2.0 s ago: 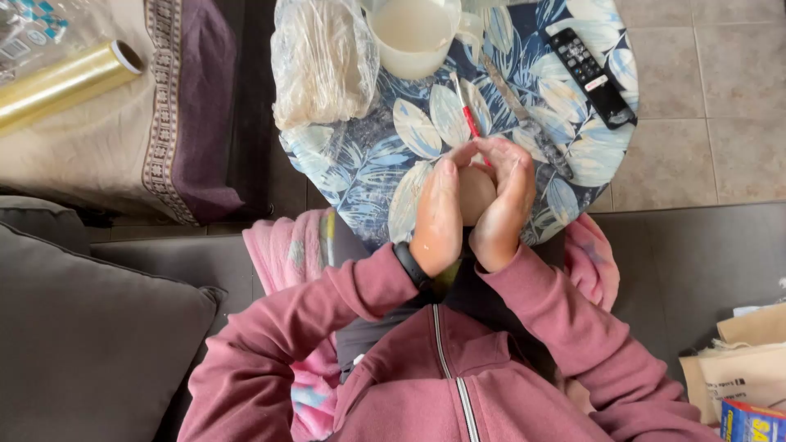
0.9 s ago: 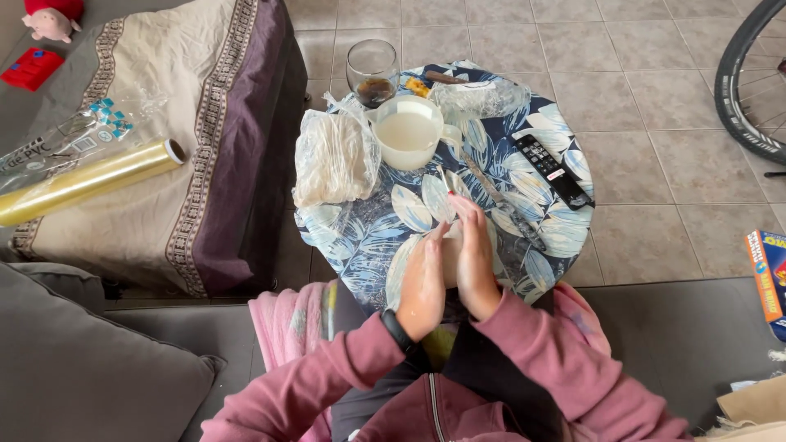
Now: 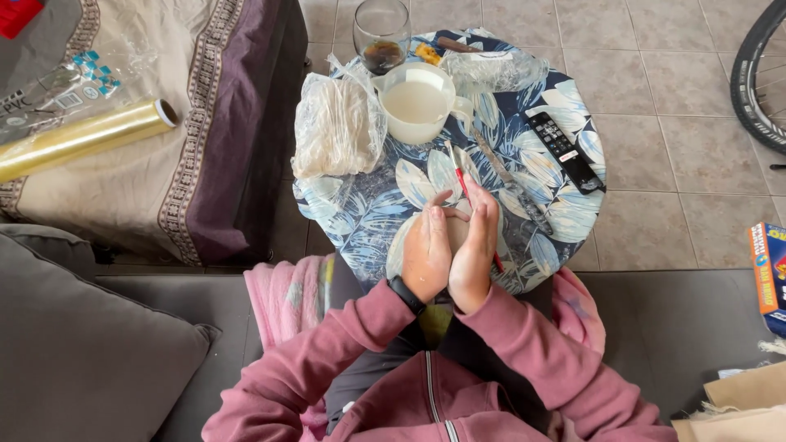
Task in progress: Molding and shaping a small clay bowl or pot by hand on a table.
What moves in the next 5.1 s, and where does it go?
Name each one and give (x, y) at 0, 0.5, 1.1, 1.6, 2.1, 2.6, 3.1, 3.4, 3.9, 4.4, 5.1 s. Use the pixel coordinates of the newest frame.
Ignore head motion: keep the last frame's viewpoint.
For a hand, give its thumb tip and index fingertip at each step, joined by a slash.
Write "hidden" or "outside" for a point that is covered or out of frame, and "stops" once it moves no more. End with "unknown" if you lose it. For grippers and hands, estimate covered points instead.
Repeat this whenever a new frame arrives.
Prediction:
round lump of clay: (456, 239) (447, 244) (445, 245) (442, 238) (442, 242) (443, 242) (441, 243) (434, 255) (442, 245) (439, 247) (448, 244)
left hand: (431, 209)/(454, 190) (377, 200)/(376, 156) (411, 210)/(413, 184) (403, 261)/(402, 223) (404, 258)/(398, 214) (418, 270)/(419, 224) (415, 262)/(413, 216) (410, 259)/(408, 215) (409, 266)/(411, 222) (414, 280)/(414, 231) (469, 295)/(447, 239)
right hand: (474, 206)/(463, 183) (543, 170)/(485, 147) (469, 217)/(426, 215) (444, 266)/(440, 216) (449, 299)/(431, 268) (458, 266)/(460, 219) (432, 276)/(439, 221) (421, 282)/(418, 236) (456, 274)/(451, 232) (441, 280)/(435, 232) (496, 259)/(475, 227)

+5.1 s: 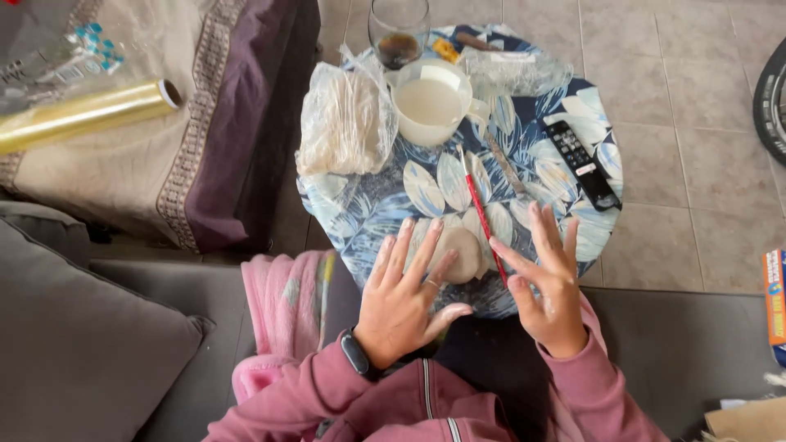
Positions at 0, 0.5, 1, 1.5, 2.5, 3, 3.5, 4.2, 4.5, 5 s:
left hand: (475, 309)/(456, 248) (464, 289)/(443, 200) (471, 290)/(426, 193) (471, 293)/(425, 195) (467, 290)/(417, 199) (472, 297)/(427, 199) (430, 275)/(451, 203) (325, 233)/(363, 194) (346, 253)/(374, 204) (446, 229)/(436, 190)
right hand: (508, 274)/(487, 238) (456, 276)/(450, 242) (461, 280)/(449, 242) (479, 288)/(453, 263) (467, 283)/(433, 272) (464, 272)/(445, 245) (447, 288)/(456, 225) (406, 274)/(421, 265) (429, 325)/(433, 302) (518, 246)/(489, 215)

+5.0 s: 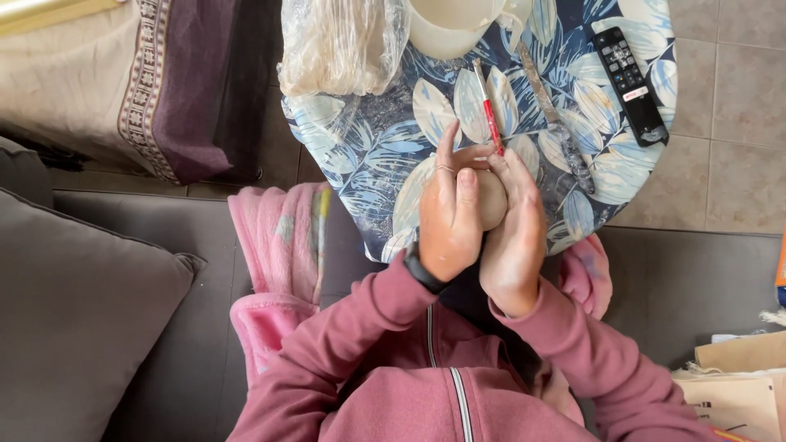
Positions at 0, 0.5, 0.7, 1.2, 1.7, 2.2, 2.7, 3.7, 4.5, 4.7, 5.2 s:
round lump of clay: (486, 199) (473, 202) (473, 202) (480, 203) (487, 204) (466, 201) (448, 200) (475, 203) stops
left hand: (465, 174)/(454, 122) (417, 158)/(434, 108) (405, 163)/(429, 118) (494, 241)/(479, 152) (497, 225)/(505, 145) (457, 242)/(450, 155) (447, 225)/(438, 172) (489, 233)/(471, 130) (487, 233)/(487, 139) (485, 236)/(486, 139) (493, 243)/(480, 139)
right hand: (550, 196)/(515, 154) (595, 149)/(528, 120) (612, 151)/(558, 119) (599, 174)/(554, 148) (531, 211)/(519, 185) (479, 201)/(474, 169) (443, 229)/(432, 202) (475, 237)/(460, 197) (488, 249)/(465, 204) (502, 245)/(482, 212) (538, 228)/(494, 224)

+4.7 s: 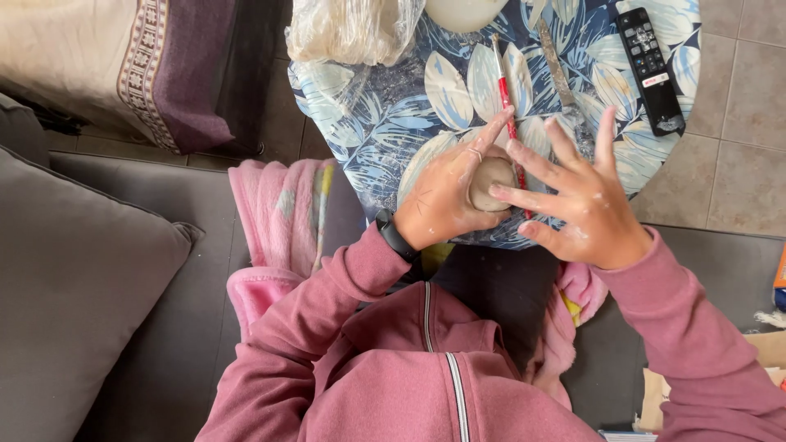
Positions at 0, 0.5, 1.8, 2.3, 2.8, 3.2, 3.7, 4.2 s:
round lump of clay: (493, 184) (492, 184) (496, 183) (476, 193) (492, 187) (492, 187) (483, 189) (494, 187)
left hand: (496, 216)/(507, 113) (503, 224)/(501, 112) (471, 156)/(456, 97) (400, 132)/(433, 96) (381, 123)/(445, 94) (481, 215)/(438, 112) (470, 216)/(459, 125) (466, 214)/(457, 126)
right hand: (514, 224)/(495, 191) (555, 207)/(507, 203) (538, 167)/(506, 115) (474, 183)/(485, 111) (453, 221)/(451, 229) (492, 204)/(501, 146) (453, 210)/(455, 171) (447, 239)/(453, 223)

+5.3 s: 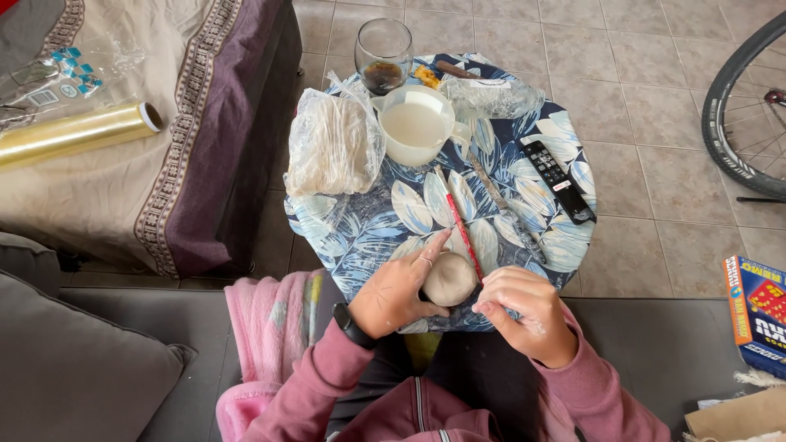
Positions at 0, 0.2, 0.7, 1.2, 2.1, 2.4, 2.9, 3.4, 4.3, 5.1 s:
left hand: (441, 318)/(449, 227) (434, 320)/(447, 227) (423, 306)/(440, 231) (387, 276)/(378, 221) (396, 276)/(395, 232) (403, 278)/(402, 238) (405, 277)/(406, 239) (406, 276)/(405, 241) (401, 272)/(402, 238) (446, 325)/(438, 232)
right hand: (476, 306)/(482, 313) (468, 291)/(460, 253) (427, 306)/(439, 252) (422, 299)/(423, 267) (407, 299)/(413, 297) (413, 296)/(412, 275) (420, 290)/(450, 258) (430, 305)/(431, 266) (439, 310)/(425, 296) (466, 285)/(461, 246)

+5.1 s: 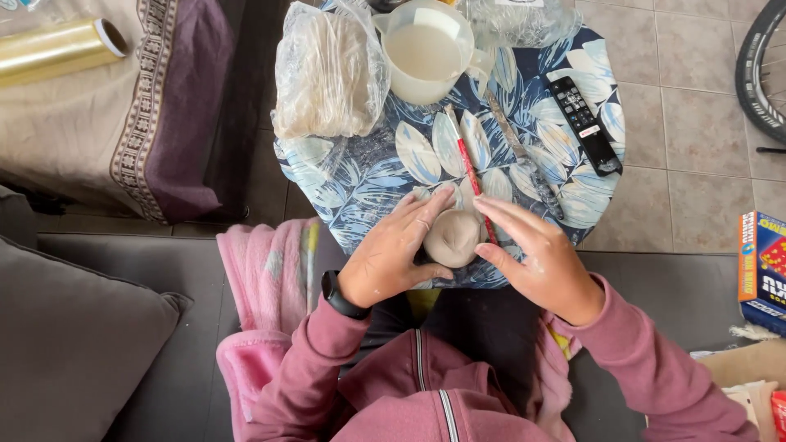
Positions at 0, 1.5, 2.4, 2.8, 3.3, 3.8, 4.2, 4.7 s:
left hand: (451, 286)/(448, 185) (473, 270)/(470, 164) (439, 271)/(425, 168) (442, 274)/(408, 165) (448, 280)/(411, 170) (443, 274)/(414, 169) (452, 291)/(421, 172) (453, 283)/(427, 176)
right hand: (477, 245)/(473, 201) (470, 255)/(451, 226) (437, 313)/(431, 260) (435, 269)/(426, 225) (478, 293)/(464, 242) (445, 278)/(429, 219) (479, 299)/(456, 240) (473, 231)/(469, 199)

